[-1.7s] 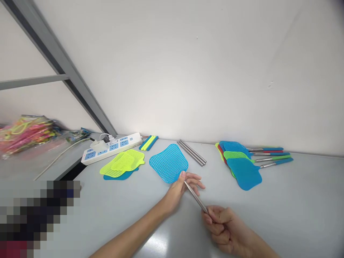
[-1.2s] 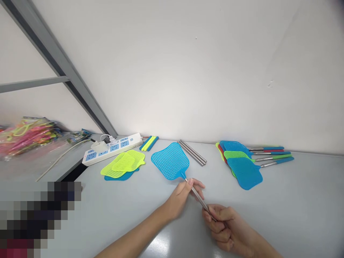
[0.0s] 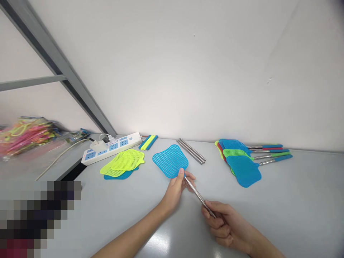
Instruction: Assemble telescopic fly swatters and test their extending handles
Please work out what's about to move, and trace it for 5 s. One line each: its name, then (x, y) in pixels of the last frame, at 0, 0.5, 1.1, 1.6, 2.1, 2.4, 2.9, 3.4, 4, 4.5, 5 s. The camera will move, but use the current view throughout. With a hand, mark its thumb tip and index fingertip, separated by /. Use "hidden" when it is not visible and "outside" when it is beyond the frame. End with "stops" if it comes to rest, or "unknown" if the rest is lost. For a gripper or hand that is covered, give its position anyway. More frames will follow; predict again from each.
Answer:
blue fly swatter with metal telescopic rod: (175, 166) (176, 166) (176, 165) (176, 166) (177, 165) (177, 165) (177, 165) (178, 163) (157, 158) (113, 163) (115, 160)
left hand: (183, 171)/(195, 179) (183, 169)/(196, 177) (183, 169)/(196, 177) (185, 170)/(192, 179) (186, 170)/(190, 175) (186, 170)/(190, 174) (187, 172)/(190, 175) (195, 181)/(198, 186) (183, 175)/(188, 185) (149, 174)/(158, 178) (148, 170)/(157, 171)
right hand: (207, 202)/(208, 216) (207, 201)/(209, 216) (207, 201)/(209, 215) (207, 202)/(210, 217) (207, 200)/(210, 216) (206, 199)/(208, 217) (207, 200)/(209, 218) (207, 200)/(205, 217) (206, 194)/(196, 205) (167, 158)/(160, 159) (154, 148)/(150, 149)

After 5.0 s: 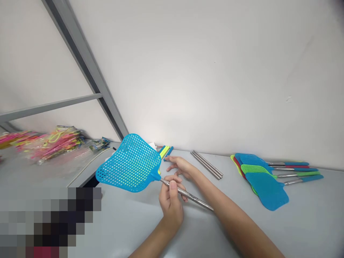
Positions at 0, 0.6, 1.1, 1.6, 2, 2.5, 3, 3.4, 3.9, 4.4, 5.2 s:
blue fly swatter with metal telescopic rod: (142, 169) (149, 165) (152, 164) (153, 163) (151, 169) (157, 175) (160, 182) (162, 177) (163, 182) (163, 184) (167, 195)
blue handle grip: (169, 153) (179, 165) (176, 165) (188, 172) (216, 179) (224, 179) (232, 175) (233, 178) (237, 181) (238, 182) (242, 183)
left hand: (172, 182)/(179, 183) (176, 178)/(183, 180) (176, 177)/(184, 179) (178, 175)/(184, 178) (177, 173)/(184, 176) (184, 172)/(187, 174) (190, 176)/(189, 179) (184, 171)/(197, 178) (181, 171)/(197, 179) (186, 173)/(200, 178) (198, 180)/(208, 191)
right hand: (171, 159)/(167, 160) (181, 161)/(176, 160) (176, 168)/(174, 165) (192, 176)/(194, 183) (222, 187)/(214, 180) (224, 187)/(226, 169) (245, 175)/(231, 172) (244, 173)/(233, 175) (246, 174)/(238, 179) (245, 175)/(238, 179) (249, 174)/(241, 180)

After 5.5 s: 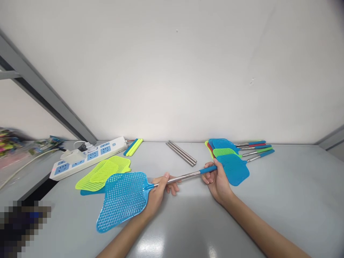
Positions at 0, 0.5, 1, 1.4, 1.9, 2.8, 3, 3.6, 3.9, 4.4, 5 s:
blue fly swatter with metal telescopic rod: (133, 194) (135, 196) (134, 197) (132, 199) (131, 209) (133, 215) (133, 215) (133, 215) (136, 214) stops
blue handle grip: (209, 169) (202, 172) (200, 171) (200, 175) (201, 178) (199, 183) (199, 184) (198, 183) (199, 182) stops
left hand: (170, 173)/(181, 182) (171, 173)/(181, 187) (170, 175)/(178, 189) (170, 177)/(175, 194) (174, 180)/(170, 202) (177, 186)/(174, 208) (177, 186)/(174, 206) (174, 185)/(173, 209) (176, 184)/(174, 207) (176, 185)/(173, 207) (178, 183)/(173, 202)
right hand: (216, 159)/(209, 167) (206, 165)/(197, 179) (214, 159)/(203, 164) (211, 162)/(203, 175) (210, 163)/(212, 182) (208, 167)/(212, 185) (207, 168)/(211, 186) (207, 167)/(211, 187) (207, 166)/(211, 186) stops

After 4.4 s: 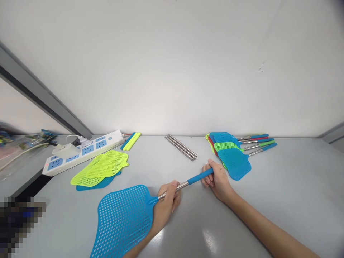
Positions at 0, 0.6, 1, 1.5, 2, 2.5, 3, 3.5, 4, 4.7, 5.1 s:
blue fly swatter with metal telescopic rod: (135, 211) (135, 212) (136, 208) (141, 198) (150, 192) (155, 190) (149, 191) (135, 185) (134, 192) (165, 121) (179, 120)
left hand: (176, 180)/(173, 203) (178, 179)/(173, 198) (178, 177)/(173, 199) (178, 179)/(172, 200) (179, 179)/(173, 199) (177, 177)/(173, 198) (176, 175)/(173, 195) (171, 171)/(173, 187) (175, 172)/(180, 181) (183, 129)/(185, 136) (180, 129)/(193, 137)
right hand: (209, 159)/(213, 179) (209, 160)/(213, 179) (210, 159)/(212, 178) (210, 158)/(212, 176) (212, 157)/(213, 175) (212, 156)/(213, 173) (212, 156)/(212, 174) (203, 172)/(207, 193) (205, 166)/(211, 182) (202, 183)/(196, 189) (203, 176)/(206, 196)

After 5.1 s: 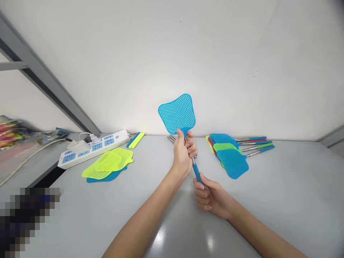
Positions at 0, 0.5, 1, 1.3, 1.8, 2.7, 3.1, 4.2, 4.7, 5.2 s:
blue fly swatter with metal telescopic rod: (180, 120) (173, 132) (174, 131) (174, 130) (177, 128) (171, 131) (165, 135) (142, 159) (148, 163) (151, 171)
blue handle grip: (198, 177) (198, 178) (201, 180) (201, 180) (205, 184) (203, 185) (201, 186) (200, 188) (207, 180) (207, 165)
left hand: (180, 128)/(191, 135) (175, 138)/(185, 148) (179, 138)/(188, 147) (180, 138)/(189, 148) (185, 139)/(194, 151) (179, 143)/(188, 156) (175, 147)/(185, 160) (162, 164)/(173, 169) (166, 165)/(176, 168) (172, 166)/(179, 165)
right hand: (201, 172)/(203, 189) (201, 174)/(206, 191) (201, 173)/(206, 192) (202, 173)/(206, 192) (204, 174)/(208, 195) (202, 176)/(207, 196) (199, 178)/(207, 198) (199, 174)/(188, 187) (210, 165)/(194, 167) (214, 162)/(204, 159)

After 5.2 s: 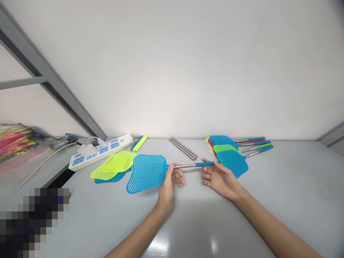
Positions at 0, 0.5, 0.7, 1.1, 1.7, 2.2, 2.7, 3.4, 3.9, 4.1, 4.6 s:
blue fly swatter with metal telescopic rod: (155, 171) (163, 172) (164, 172) (167, 174) (177, 182) (176, 183) (176, 183) (174, 180) (175, 184) (174, 183) (172, 180)
blue handle grip: (207, 164) (217, 169) (218, 170) (225, 174) (242, 191) (240, 188) (239, 187) (235, 186) (239, 190) stops
left hand: (174, 165)/(180, 165) (179, 166)/(182, 176) (181, 167)/(180, 178) (185, 170)/(181, 184) (194, 180)/(193, 198) (192, 180)/(193, 197) (192, 179)/(193, 198) (190, 176)/(193, 196) (192, 180)/(192, 198) (191, 179)/(191, 197) (189, 177)/(189, 195)
right hand: (213, 161)/(204, 159) (207, 167)/(200, 167) (208, 166)/(202, 167) (206, 169)/(203, 174) (195, 181)/(202, 195) (194, 182)/(197, 195) (194, 180)/(203, 192) (196, 178)/(202, 192) (193, 182)/(197, 196) (193, 181)/(193, 194) (195, 180)/(197, 194)

